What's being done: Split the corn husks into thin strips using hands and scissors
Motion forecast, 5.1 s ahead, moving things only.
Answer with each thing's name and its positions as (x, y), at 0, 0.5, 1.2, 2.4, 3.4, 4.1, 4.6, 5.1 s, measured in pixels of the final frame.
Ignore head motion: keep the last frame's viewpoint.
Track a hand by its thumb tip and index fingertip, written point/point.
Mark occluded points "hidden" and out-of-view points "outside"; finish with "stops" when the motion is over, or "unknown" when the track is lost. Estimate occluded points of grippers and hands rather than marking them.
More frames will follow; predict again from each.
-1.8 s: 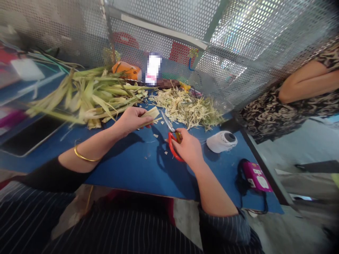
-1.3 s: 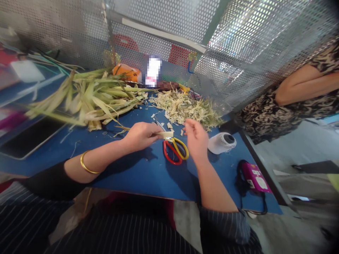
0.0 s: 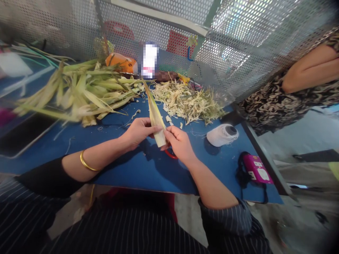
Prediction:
pale corn husk: (156, 120) (165, 126) (159, 123) (155, 125) (154, 117) (163, 125) (154, 120) (148, 122)
left hand: (163, 128)/(162, 128) (165, 137)/(162, 139) (164, 134)/(162, 133) (162, 123)/(161, 128) (159, 119)/(157, 125) (166, 128)/(162, 132) (159, 119)/(153, 127) (154, 116)/(149, 125)
right hand: (163, 131)/(164, 137) (163, 131)/(169, 134) (158, 136)/(163, 135) (162, 137)/(164, 139) (171, 132)/(170, 134) (164, 130)/(168, 137) (170, 134)/(173, 141) (231, 128)/(221, 139)

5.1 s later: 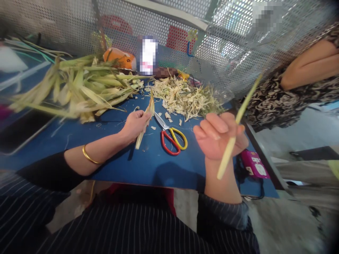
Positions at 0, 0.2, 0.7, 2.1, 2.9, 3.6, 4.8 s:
pale corn husk: (147, 119) (146, 118) (145, 118) (167, 122) (160, 114) (157, 114) (161, 121)
thin corn husk strip: (238, 123) (177, 134) (160, 130) hidden (144, 139) stops
left hand: (153, 112)/(148, 121) (152, 110)/(147, 119) (152, 110)/(149, 118) (165, 133)/(157, 130) (163, 125)/(161, 125) (164, 129)/(162, 128) (161, 130)/(160, 131)
right hand: (230, 122)/(220, 135) (179, 121)/(181, 129) (159, 124)/(162, 131) (171, 121)/(172, 126) (163, 126)/(166, 129) (162, 126)/(163, 129) (167, 125)/(169, 130)

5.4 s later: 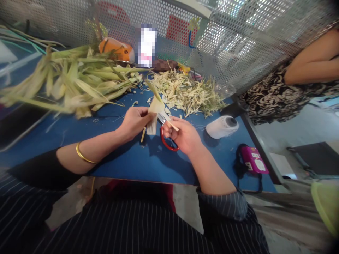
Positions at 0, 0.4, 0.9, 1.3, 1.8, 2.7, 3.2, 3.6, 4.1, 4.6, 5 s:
pale corn husk: (156, 109) (159, 115) (162, 116) (158, 121) (160, 122) (147, 123) (140, 115) (151, 121) (154, 126) (162, 115) (159, 119)
thin corn husk strip: hidden hidden hidden hidden hidden (184, 132) (200, 128) (144, 138) stops
left hand: (157, 114)/(154, 121) (160, 124)/(158, 128) (160, 124)/(153, 130) (163, 119)/(163, 119) (164, 121)/(160, 121) (154, 111)/(151, 117) (146, 104)/(144, 108) (158, 111)/(154, 118) (152, 106)/(148, 112) (162, 120)/(169, 113) (161, 117)/(159, 118)
right hand: (169, 122)/(170, 128) (166, 119)/(169, 116) (168, 120)/(169, 123) (164, 122)/(165, 126) (167, 119)/(168, 125) (175, 120)/(173, 128) (192, 116)/(189, 126) (159, 121)/(162, 120) (152, 132)/(155, 137) (162, 127)/(162, 129) (165, 121)/(162, 127)

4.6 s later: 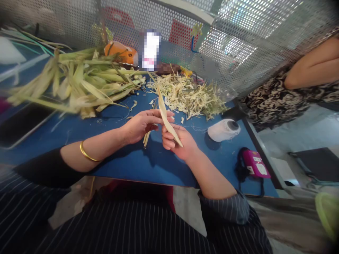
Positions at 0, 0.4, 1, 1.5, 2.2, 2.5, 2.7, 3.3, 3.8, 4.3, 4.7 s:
pale corn husk: (165, 117) (162, 121) (165, 121) (165, 122) (165, 124) (179, 115) (199, 110) (267, 101) (168, 115) (151, 105) (149, 103)
left hand: (165, 121)/(172, 115) (164, 119)/(162, 120) (168, 126)/(163, 124) (166, 126)/(165, 125) (162, 125)/(163, 123) (157, 125)/(160, 124) (156, 123)/(158, 123) (153, 116)/(154, 115) (161, 116)/(158, 120) (156, 107)/(155, 110) (154, 104)/(154, 108)
right hand: (164, 129)/(165, 131) (168, 122)/(164, 129) (165, 125)/(167, 128) (165, 125)/(167, 128) (170, 122)/(167, 126) (188, 118)/(186, 124) (210, 113)/(202, 120) (262, 107)/(257, 108) (168, 122)/(166, 124) (164, 125)/(160, 133) (162, 128)/(159, 131)

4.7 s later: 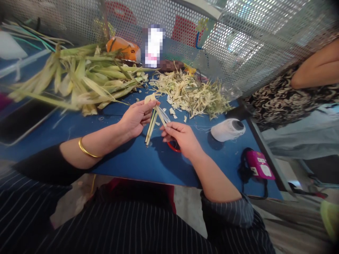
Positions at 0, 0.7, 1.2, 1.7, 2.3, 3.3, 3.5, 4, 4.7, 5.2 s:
pale corn husk: (153, 101) (160, 110) (164, 115) (161, 115) (156, 114) (140, 108) (141, 110) (153, 116) (151, 111) (151, 113)
thin corn husk strip: (150, 127) (150, 127) (150, 127) (150, 127) (150, 127) (150, 118) (159, 111) hidden hidden hidden
thin corn husk strip: (152, 128) (152, 128) (152, 128) (152, 128) (152, 128) (152, 118) (162, 112) hidden hidden hidden
left hand: (158, 102)/(158, 106) (164, 113)/(167, 110) (168, 115)/(172, 114) (166, 113)/(169, 116) (159, 108)/(161, 111) (148, 103)/(150, 103) (149, 107)/(152, 108) (156, 110)/(161, 110) (152, 104)/(157, 103) (153, 105)/(158, 104)
right hand: (165, 127)/(162, 130) (169, 123)/(169, 124) (163, 127)/(164, 132) (163, 126)/(162, 134) (159, 130)/(159, 140) (148, 137)/(149, 136) (160, 129)/(156, 125) (160, 130)/(152, 127) (152, 133)/(155, 131) (151, 133)/(155, 131)

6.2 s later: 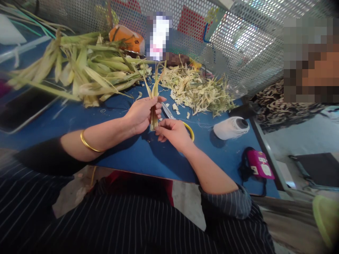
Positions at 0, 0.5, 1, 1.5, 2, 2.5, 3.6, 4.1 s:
pale corn husk: (154, 109) (153, 108) (171, 109) (184, 113) (180, 109) (158, 120) (155, 116) (171, 117)
left hand: (159, 99)/(164, 100) (156, 99)/(160, 101) (171, 115)/(169, 124) (176, 114)/(171, 125) (171, 112)/(170, 119) (169, 109)/(169, 120) (168, 120)/(167, 125) (169, 119)/(168, 124)
right hand: (154, 129)/(157, 130) (153, 132)/(156, 130) (168, 115)/(169, 108) (180, 108)/(179, 112) (188, 104)/(189, 105) (175, 111)/(175, 113) (171, 115)/(173, 117) (173, 115)/(174, 116)

